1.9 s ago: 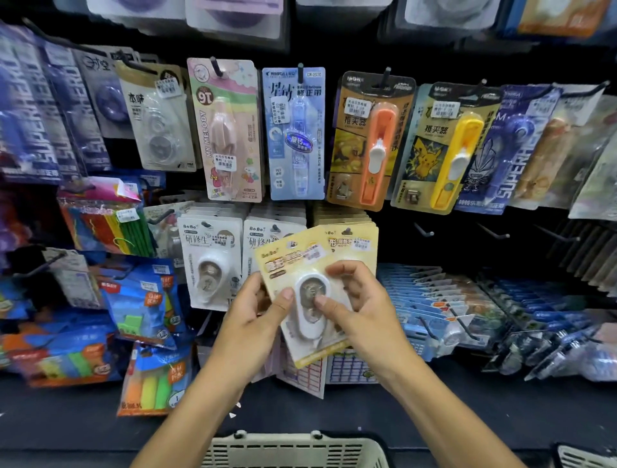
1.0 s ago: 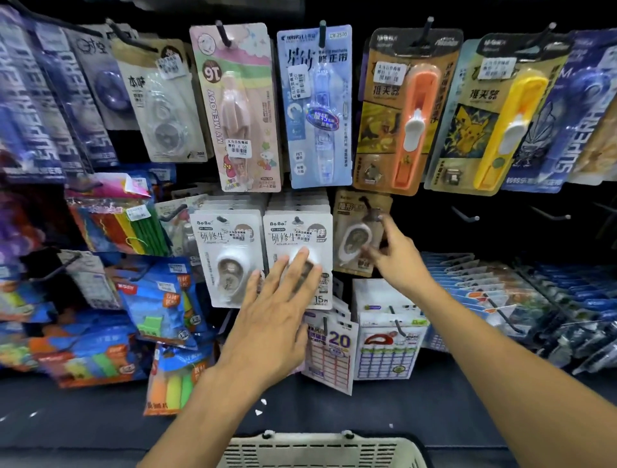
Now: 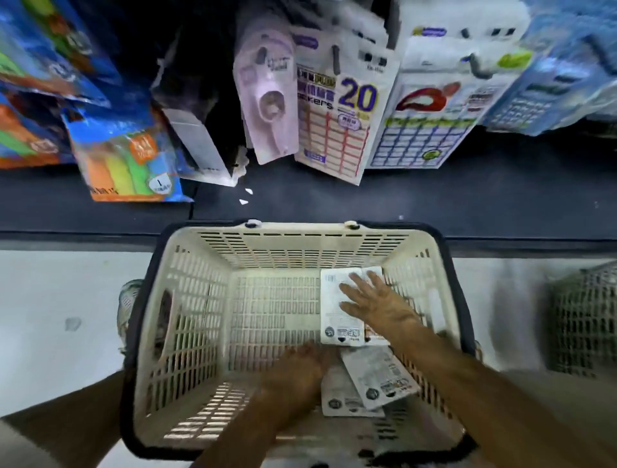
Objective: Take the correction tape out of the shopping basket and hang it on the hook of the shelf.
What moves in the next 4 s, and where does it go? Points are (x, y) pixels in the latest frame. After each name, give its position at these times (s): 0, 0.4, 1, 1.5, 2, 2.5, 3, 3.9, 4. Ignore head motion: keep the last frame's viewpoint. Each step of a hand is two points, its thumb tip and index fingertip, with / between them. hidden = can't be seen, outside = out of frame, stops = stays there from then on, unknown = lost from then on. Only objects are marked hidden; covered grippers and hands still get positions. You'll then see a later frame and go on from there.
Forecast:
yellow correction tape pack: (342, 307) (308, 308) (319, 240) (503, 146) hidden hidden hidden hidden hidden
yellow correction tape pack: (378, 376) (395, 372) (301, 338) hidden hidden hidden hidden hidden hidden
left hand: (316, 375)/(335, 344) (375, 396)/(380, 366) (322, 339)/(312, 331) unknown
right hand: (370, 312)/(335, 296) (341, 310)/(307, 305) (369, 235)/(359, 247) unknown

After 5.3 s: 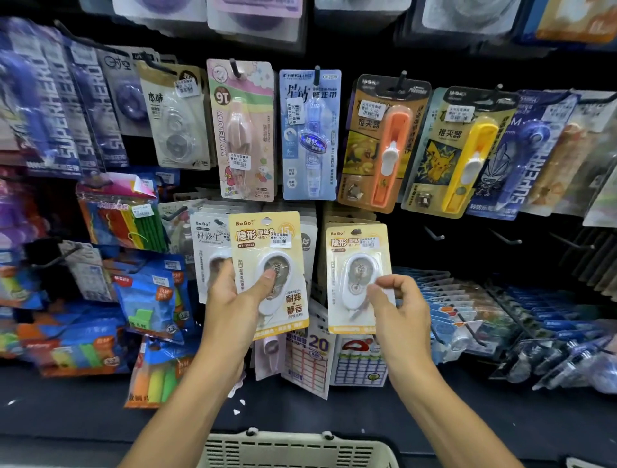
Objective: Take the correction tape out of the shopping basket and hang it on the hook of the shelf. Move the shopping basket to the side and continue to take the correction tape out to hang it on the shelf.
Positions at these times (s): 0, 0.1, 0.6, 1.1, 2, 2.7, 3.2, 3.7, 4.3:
beige shopping basket with black rim: (297, 454) (297, 454) (297, 454) (297, 454) outside outside hidden hidden hidden
yellow correction tape pack: (270, 275) (273, 275) (361, 280) (345, 265) stops
left hand: (270, 272)/(266, 256) (272, 271)/(268, 255) (302, 289)/(294, 252) (294, 312)/(292, 254) outside/(153, 450) (320, 427)/(312, 353) outside/(465, 415) outside outside/(529, 459)
right hand: (367, 288)/(372, 279) (358, 295)/(368, 273) (360, 278)/(366, 250) (344, 275)/(352, 249) outside (377, 415)/(378, 408) outside outside outside

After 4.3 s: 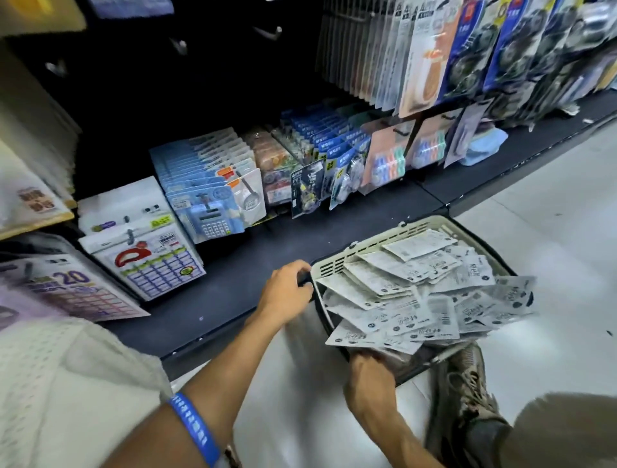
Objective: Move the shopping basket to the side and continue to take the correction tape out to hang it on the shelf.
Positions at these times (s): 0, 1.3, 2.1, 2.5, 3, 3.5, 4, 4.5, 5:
beige shopping basket of white packs: (419, 299) (274, 376) stops
white correction tape pack: hidden (250, 339) (240, 271) (167, 231) (92, 145) outside hidden hidden hidden
white correction tape pack: hidden hidden (195, 271) (66, 229) outside (0, 177) (93, 147) (51, 111) (4, 72)
white correction tape pack: hidden hidden (272, 193) (156, 144) outside (12, 106) (38, 169) (113, 174) (187, 160)
left hand: (305, 285)/(311, 271) (197, 300)/(207, 285) (205, 269)/(204, 233) (40, 201)/(17, 161) outside outside outside outside (38, 183)/outside
right hand: (354, 379)/(350, 362) (287, 348)/(256, 335) (233, 213)/(236, 209) (178, 150)/(164, 176) (77, 53)/(115, 89) outside/(21, 148) (63, 127)/(72, 94) (29, 179)/(55, 97) (100, 143)/(98, 103)

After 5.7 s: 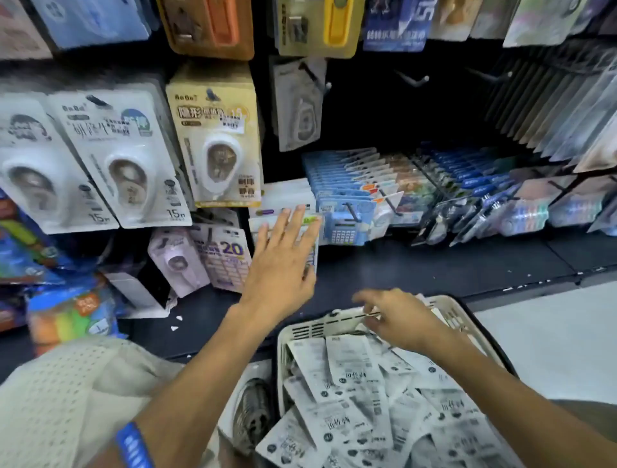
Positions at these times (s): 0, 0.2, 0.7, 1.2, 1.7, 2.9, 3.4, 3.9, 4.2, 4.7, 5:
white correction tape pack: hidden hidden hidden (354, 326) (358, 354) (317, 129) hidden hidden hidden hidden hidden
white correction tape pack: hidden hidden hidden hidden hidden (247, 155) (334, 135) (331, 134) (322, 113) (304, 67) hidden
white correction tape pack: hidden hidden hidden hidden hidden (212, 221) (231, 165) (241, 162) (264, 161) (343, 157) (332, 144)
white correction tape pack: hidden hidden hidden hidden hidden (245, 259) (259, 255) (267, 250) (275, 250) (235, 182) (239, 179)
left hand: (310, 276)/(317, 227) (293, 351)/(318, 306) (320, 397)/(333, 339) (343, 340)/(339, 317) (368, 357)/(348, 331) (257, 174)/(217, 118) (220, 143)/(203, 103) (231, 143)/(208, 105) (256, 136)/(226, 105) (203, 131)/(188, 110) (207, 125)/(191, 105)
right hand: (376, 325)/(356, 304) (411, 397)/(364, 358) (385, 394)/(357, 358) (375, 324)/(376, 332) (376, 349)/(371, 340) (317, 108)/(324, 104) (352, 134)/(349, 124) (349, 155)/(368, 110) (278, 173)/(287, 151) (356, 159)/(353, 125) (344, 154)/(373, 115)

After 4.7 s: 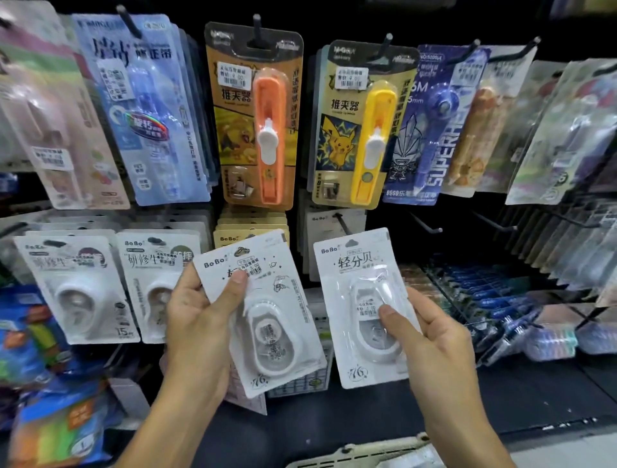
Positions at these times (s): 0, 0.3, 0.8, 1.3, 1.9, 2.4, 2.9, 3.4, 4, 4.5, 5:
white correction tape pack: (368, 307) (356, 285) hidden hidden hidden hidden hidden hidden hidden hidden hidden
white correction tape pack: (262, 314) (267, 313) (355, 294) (330, 227) hidden hidden hidden hidden hidden hidden hidden
white correction tape pack: hidden hidden hidden (366, 296) (329, 249) (329, 249) (329, 249) (329, 249) (329, 249) hidden hidden
white correction tape pack: hidden hidden hidden hidden hidden hidden hidden (461, 366) (468, 336) (416, 312) (369, 284)
white correction tape pack: hidden hidden hidden hidden hidden hidden outside (416, 417) (397, 373) (285, 263) (314, 272)
white correction tape pack: hidden hidden hidden hidden hidden hidden hidden outside (328, 412) (254, 348) (279, 350)
left hand: (243, 276)/(232, 255) (248, 273)/(236, 254) (281, 284)/(270, 245) (294, 312)/(286, 261) (327, 430)/(339, 379) outside/(364, 427) (336, 454)/(351, 405) outside/(387, 445) (356, 421)/(348, 353) (260, 338)/(243, 280) (296, 345)/(274, 290)
right hand: (380, 308)/(378, 281) (368, 297)/(395, 262) (359, 301)/(392, 260) (375, 299)/(385, 274) outside outside outside (425, 390)/(406, 371) (454, 364)/(433, 338) (431, 303)/(412, 298) (347, 295)/(353, 282)

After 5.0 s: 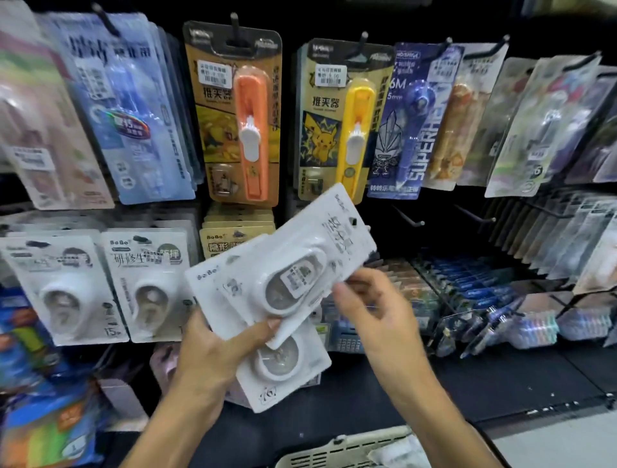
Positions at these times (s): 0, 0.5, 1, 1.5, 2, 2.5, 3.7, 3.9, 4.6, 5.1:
white correction tape pack: (353, 276) (308, 250) hidden hidden hidden hidden hidden hidden hidden hidden
white correction tape pack: (299, 265) (360, 287) (350, 291) (349, 241) hidden hidden hidden hidden hidden hidden
white correction tape pack: (265, 343) (256, 316) (266, 307) (313, 288) (342, 284) hidden hidden hidden hidden hidden
white correction tape pack: hidden hidden (207, 275) (262, 313) (256, 290) (341, 283) (315, 241) stops
bunch of white correction tape packs: hidden hidden hidden hidden hidden hidden outside outside outside (376, 467)
left hand: (282, 337)/(260, 285) (276, 328)/(255, 285) (278, 313)/(255, 271) (278, 284)/(267, 262) (251, 273)/(244, 255) (284, 290)/(269, 259) (313, 354)/(309, 307) outside/(321, 456) outside/(337, 454) outside/(339, 418)
right hand: (330, 286)/(337, 274) (380, 282)/(389, 253) (377, 274)/(372, 269) (337, 288)/(363, 260) (355, 289)/(352, 272) (352, 292)/(354, 271) (355, 370)/(349, 349) outside outside (389, 455)/(404, 456)

